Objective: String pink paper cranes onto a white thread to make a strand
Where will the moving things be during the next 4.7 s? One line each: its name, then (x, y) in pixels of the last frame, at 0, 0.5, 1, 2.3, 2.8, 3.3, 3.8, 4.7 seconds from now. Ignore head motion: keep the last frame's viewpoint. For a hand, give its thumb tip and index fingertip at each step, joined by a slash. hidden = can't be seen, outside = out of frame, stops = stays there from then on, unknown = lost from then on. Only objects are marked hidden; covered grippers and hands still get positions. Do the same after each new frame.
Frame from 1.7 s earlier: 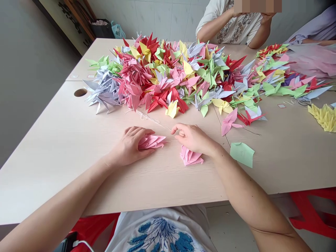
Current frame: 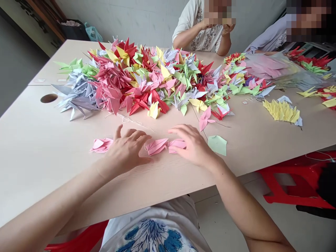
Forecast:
nested pink paper cranes: (156, 146) (152, 143) (149, 138) (148, 140) (148, 139) (150, 141) stops
pink paper crane: (177, 146) (170, 150) (162, 152) (176, 145) (169, 131) (174, 138) (176, 142) (193, 141)
white thread with needle: (151, 142) (152, 146) (153, 150) (170, 139) (172, 132) (176, 137) (181, 130) (175, 140)
left hand: (151, 157)/(152, 140) (150, 148)/(148, 141) (147, 145)/(143, 137) (145, 146)/(142, 139) (146, 146)/(141, 139) (147, 147)/(144, 140) stops
right hand: (173, 144)/(168, 136) (174, 142)/(172, 144) (159, 147)/(158, 145) (184, 135)/(185, 140) (184, 125)/(186, 129) (186, 122)/(190, 126) (192, 119)/(190, 115) (207, 119)/(200, 116)

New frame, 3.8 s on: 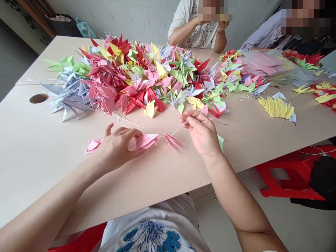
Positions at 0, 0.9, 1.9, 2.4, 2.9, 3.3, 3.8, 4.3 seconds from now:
strand of pink paper cranes: (94, 146) (94, 146) (116, 148) (117, 149) (124, 150) (129, 151) (130, 153) (133, 155)
nested pink paper cranes: (146, 141) (146, 143) (145, 146) (146, 148) (153, 150) (148, 152) (144, 152) (145, 157)
pink paper crane: (173, 142) (189, 140) (185, 134) stops
white thread with needle: (178, 130) (172, 140) (160, 144) (160, 148) (162, 146) (158, 147) (152, 147) (149, 147)
left hand: (143, 148)/(141, 140) (143, 147)/(143, 141) (123, 154)/(123, 137) (127, 153)/(126, 143) (134, 154)/(134, 143) (133, 155)/(135, 145) (135, 156)/(134, 147) (138, 159)/(138, 144)
right hand: (188, 117)/(186, 113) (204, 118)/(197, 115) (158, 147)/(158, 147) (157, 149)/(160, 149) (159, 147)/(162, 152) (155, 148)/(156, 152) (154, 148)/(155, 153) (149, 149)/(148, 152)

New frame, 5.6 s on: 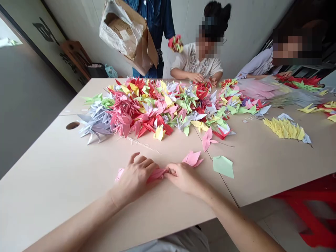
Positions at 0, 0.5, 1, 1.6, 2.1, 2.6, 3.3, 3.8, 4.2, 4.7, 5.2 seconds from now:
strand of pink paper cranes: (150, 174) (147, 174) (151, 175) (147, 176) (127, 176) stops
pink paper crane: (193, 159) (193, 159) (193, 159) (197, 159) (210, 177) (192, 165) (183, 154) (184, 158) (190, 157) (185, 160) (183, 168)
white thread with needle: hidden (170, 168) (170, 167) (183, 182) (206, 160) (211, 161) (168, 170) (198, 152) (164, 175) (199, 160) (205, 165)
left hand: (161, 177)/(158, 172) (156, 175)/(153, 172) (159, 174)/(158, 169) (148, 175)/(144, 175) (193, 181)/(179, 175) (193, 166)/(190, 167) (178, 148)/(184, 153) (179, 151)/(186, 159) (181, 155)/(184, 149) (182, 178)/(176, 151) (181, 175)/(178, 162)
right hand: (167, 174)/(170, 179) (179, 165)/(178, 169) (178, 164)/(178, 168) (205, 130)/(199, 129) (202, 120)/(200, 121) (215, 122)/(213, 123) (196, 160)/(193, 153) (204, 151)/(204, 156) (191, 152)/(193, 161) (189, 155)/(194, 166) (213, 153)/(212, 152)

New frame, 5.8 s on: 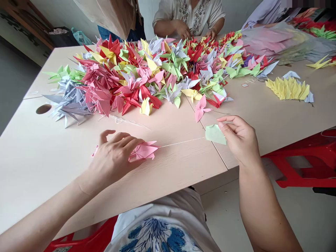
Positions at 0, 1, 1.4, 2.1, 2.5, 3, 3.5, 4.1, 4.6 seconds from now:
strand of pink paper cranes: (96, 152) (96, 152) (132, 154) (134, 153) (135, 152) (132, 147) (120, 150) (135, 148) (137, 147)
white thread with needle: (183, 142) (183, 145) (180, 143) (177, 142) (175, 140) (175, 140) (159, 139) (150, 140) (152, 143)
left hand: (145, 155)/(144, 145) (145, 160)/(150, 148) (138, 159)/(143, 150) (137, 158)/(138, 146) (139, 154)/(141, 148) (139, 148)/(135, 137) (96, 146)/(95, 135) (133, 169)/(140, 138) (134, 168)/(141, 137)
right hand: (219, 124)/(216, 123) (214, 126)/(211, 126) (216, 125)/(213, 125) (219, 123)/(217, 124) (221, 123)/(218, 124) (218, 125)/(215, 126) (173, 139)/(170, 136) (155, 144)/(154, 146) (157, 146)/(157, 142)

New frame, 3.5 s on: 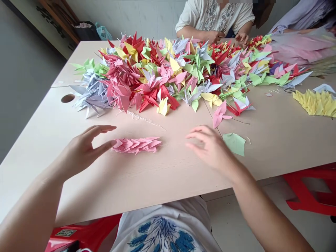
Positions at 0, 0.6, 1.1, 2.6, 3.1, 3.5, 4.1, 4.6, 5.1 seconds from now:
strand of pink paper cranes: (136, 146) (149, 146) (151, 146) (163, 120) (143, 77) (130, 70) (131, 64) (141, 55) (145, 63)
white thread with needle: (176, 140) (165, 140) (168, 144) (179, 94) (165, 57) hidden hidden hidden hidden
left hand: (115, 140)/(114, 128) (147, 167)/(156, 137) (148, 166)/(157, 136) (169, 100)/(179, 107) (129, 52)/(139, 38) (115, 53)/(122, 42) (110, 41)/(119, 32) (119, 23)/(127, 15) (122, 35)/(132, 23)
right hand: (191, 142)/(188, 139) (170, 145)/(169, 147) (172, 147)/(172, 143) (175, 70)/(176, 75) (173, 58)/(172, 58) (142, 78)/(137, 59) (145, 77)/(141, 72) (147, 59)/(145, 39) (148, 58)/(155, 41)

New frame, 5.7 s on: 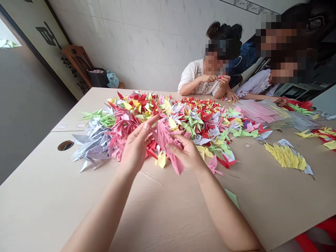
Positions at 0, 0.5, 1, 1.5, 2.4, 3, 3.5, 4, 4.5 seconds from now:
strand of pink paper cranes: (169, 146) (167, 160) (173, 149) (167, 151) (173, 137) (172, 142) (168, 161) (163, 184) (179, 220)
white thread with needle: hidden hidden hidden hidden hidden hidden hidden (190, 164) (182, 191)
left hand: (149, 122)/(156, 117) (147, 125)/(158, 121) (174, 138)/(175, 136) (167, 134)/(164, 136) (172, 140)/(173, 146) (170, 138)/(176, 136) (171, 154)/(166, 158) (164, 173)/(162, 175) (180, 186)/(189, 198)
right hand: (166, 145)/(163, 140) (164, 159)/(175, 163) (170, 146)/(172, 149) (163, 148)/(167, 154) (174, 139)/(172, 141) (186, 138)/(180, 125) (201, 131)/(181, 129) (194, 168)/(191, 169) (185, 197)/(180, 198)

